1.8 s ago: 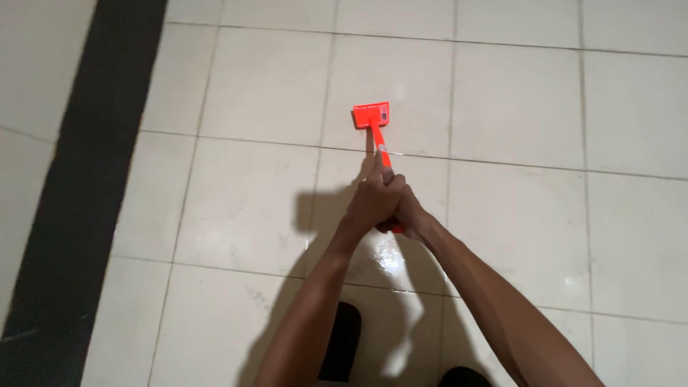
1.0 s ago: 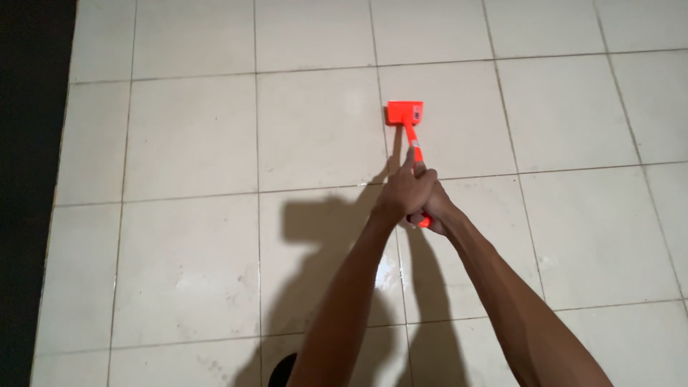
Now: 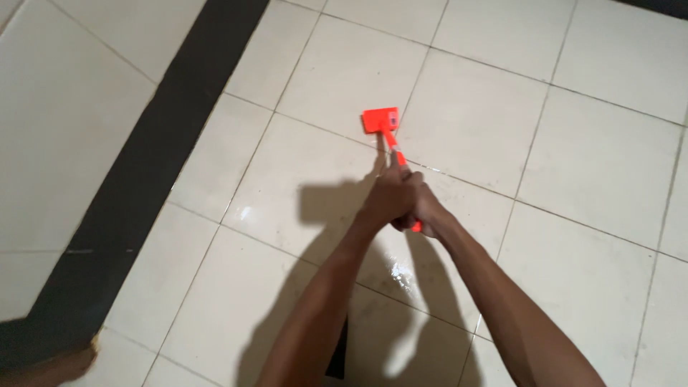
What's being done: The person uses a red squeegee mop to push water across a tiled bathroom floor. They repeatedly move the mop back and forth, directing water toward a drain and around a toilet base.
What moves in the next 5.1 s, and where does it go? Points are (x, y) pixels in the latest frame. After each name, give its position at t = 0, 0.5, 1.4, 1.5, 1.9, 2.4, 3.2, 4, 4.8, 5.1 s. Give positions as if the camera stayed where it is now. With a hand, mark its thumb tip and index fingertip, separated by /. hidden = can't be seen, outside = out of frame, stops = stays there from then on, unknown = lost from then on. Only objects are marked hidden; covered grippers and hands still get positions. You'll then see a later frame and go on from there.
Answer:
red long-handled squeegee mop: (396, 148) (377, 122) (316, 126) (313, 125) (292, 136) (361, 126) (388, 118) (308, 123) (354, 105) (295, 118)
left hand: (418, 176)/(408, 177) (390, 142)/(370, 126) (328, 149)/(337, 154) (332, 153)/(335, 157) (321, 167)/(325, 177) (385, 163)/(379, 162) (408, 152)/(406, 154) (335, 153)/(336, 156) (383, 155)/(376, 150) (321, 149)/(324, 155)
right hand: (398, 181)/(394, 200) (383, 157)/(376, 171) (321, 145)/(341, 161) (305, 141)/(311, 167) (288, 154)/(290, 172) (367, 140)/(362, 160) (393, 135)/(387, 150) (314, 136)/(313, 153) (358, 119)/(354, 135) (299, 129)/(301, 149)

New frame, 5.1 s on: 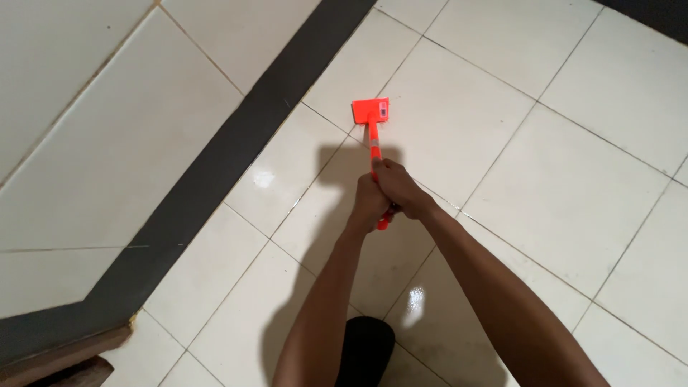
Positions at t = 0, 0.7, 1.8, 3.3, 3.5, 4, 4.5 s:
red long-handled squeegee mop: (374, 144) (492, 139) (504, 116) (447, 122) (426, 103) (391, 77) (440, 126)
left hand: (392, 182)/(393, 189) (492, 185)/(493, 190) (509, 158)/(509, 163) (467, 159)/(468, 165) (451, 145)/(448, 147) (414, 118)/(412, 123) (459, 163)/(461, 167)
right hand: (377, 159)/(372, 177) (494, 156)/(479, 172) (508, 131)/(492, 151) (452, 136)/(446, 160) (432, 116)/(428, 140) (397, 90)/(392, 112) (446, 140)/(440, 166)

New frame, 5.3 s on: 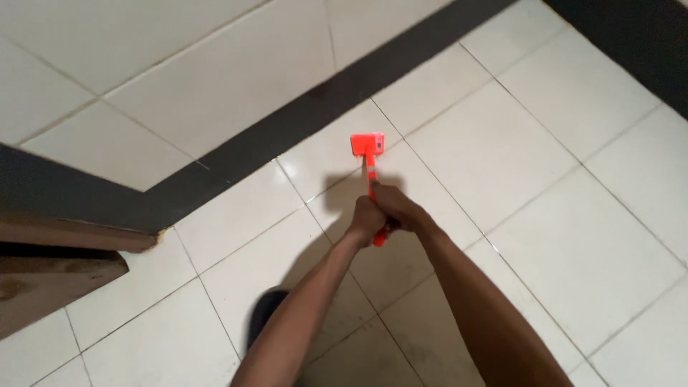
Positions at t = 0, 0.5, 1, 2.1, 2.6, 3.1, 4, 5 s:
red long-handled squeegee mop: (371, 171) (373, 192) (370, 193) (309, 201) (354, 227) (315, 210) (337, 184) (406, 200)
left hand: (390, 207)/(390, 214) (367, 236)/(365, 239) (374, 217)/(384, 228) (334, 248)/(334, 246) (373, 273)/(373, 275) (332, 254)/(332, 256) (353, 224)/(350, 231) (408, 245)/(406, 250)
right hand: (374, 179)/(371, 206) (367, 200)/(352, 223) (370, 213)/(360, 229) (311, 217)/(313, 238) (355, 241)/(350, 264) (314, 222)/(314, 248) (337, 197)/(335, 222) (406, 211)/(392, 235)

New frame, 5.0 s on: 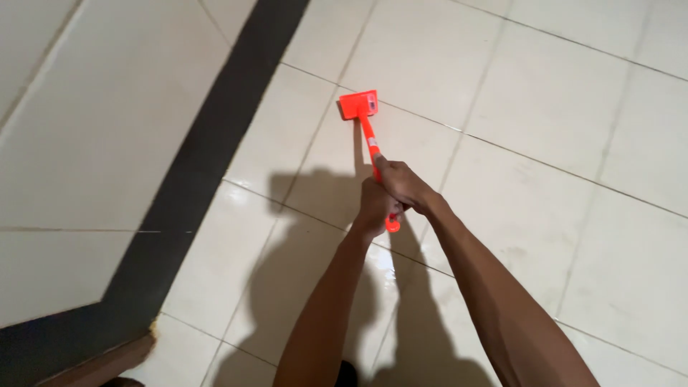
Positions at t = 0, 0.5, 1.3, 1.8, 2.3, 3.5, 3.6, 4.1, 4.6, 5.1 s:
red long-handled squeegee mop: (372, 143) (431, 166) (401, 179) (435, 194) (313, 228) (349, 232) (321, 239) (412, 261) (370, 235) (333, 245)
left hand: (398, 184)/(399, 190) (426, 207)/(428, 215) (418, 216)/(419, 229) (437, 236)/(438, 244) (343, 258)/(345, 272) (363, 279)/(362, 282) (341, 282)/(337, 283) (425, 310)/(423, 308) (383, 282)/(384, 285) (362, 278)/(364, 293)
right hand: (378, 153)/(378, 184) (433, 179)/(420, 206) (407, 194)/(402, 220) (435, 207)/(421, 231) (316, 239)/(323, 264) (352, 245)/(346, 269) (323, 251)/(320, 276) (420, 284)/(410, 307) (374, 250)/(366, 272) (342, 259)/(346, 276)

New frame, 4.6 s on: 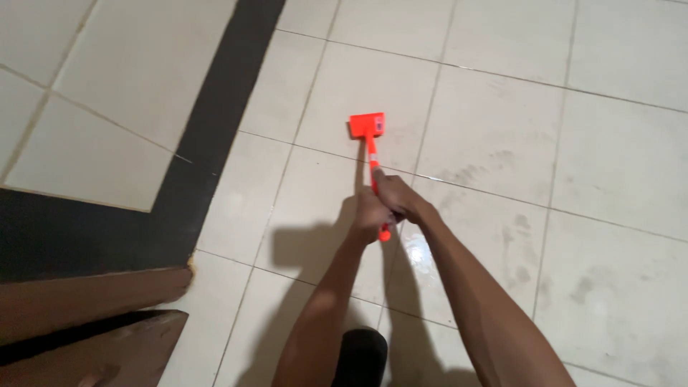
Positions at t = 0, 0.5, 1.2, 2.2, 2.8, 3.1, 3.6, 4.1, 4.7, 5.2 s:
red long-handled squeegee mop: (373, 158) (341, 169) (526, 228) (434, 191) (494, 188) (425, 178) (522, 168) (561, 152) (450, 113) (559, 128)
left hand: (391, 201)/(393, 204) (371, 195)/(375, 208) (512, 274)/(515, 275) (440, 245)/(442, 242) (494, 224)/(495, 230) (432, 217)/(432, 229) (509, 220)/(511, 222) (549, 199)/(553, 202) (464, 148)/(465, 161) (551, 181)/(553, 183)
right hand: (378, 168)/(375, 195) (351, 178)/(357, 202) (523, 243)/(496, 262) (439, 201)/(425, 230) (499, 193)/(478, 222) (428, 187)/(417, 218) (526, 177)/(506, 208) (566, 161)/(541, 189) (452, 123)/(441, 152) (570, 136)/(552, 171)

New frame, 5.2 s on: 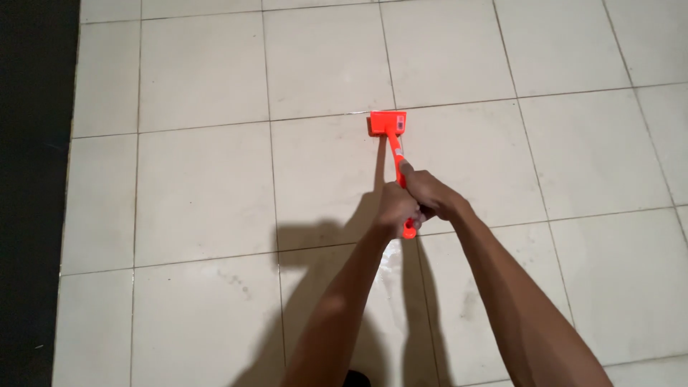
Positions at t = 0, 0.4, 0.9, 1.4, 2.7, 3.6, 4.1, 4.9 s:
red long-handled squeegee mop: (398, 153) (326, 177) (363, 192) (383, 209) (428, 176) (533, 165) (483, 145) (530, 188)
left hand: (413, 202)/(415, 204) (348, 221)/(348, 226) (385, 238)/(384, 240) (406, 257)/(407, 259) (440, 225)/(442, 224) (530, 208)/(530, 217) (485, 184)/(487, 192) (518, 235)/(520, 237)
right hand: (405, 161)/(404, 198) (332, 184)/(339, 219) (368, 203)/(373, 237) (393, 221)/(393, 255) (437, 186)/(430, 220) (543, 172)/(524, 205) (494, 152)/(477, 186) (541, 200)/(521, 231)

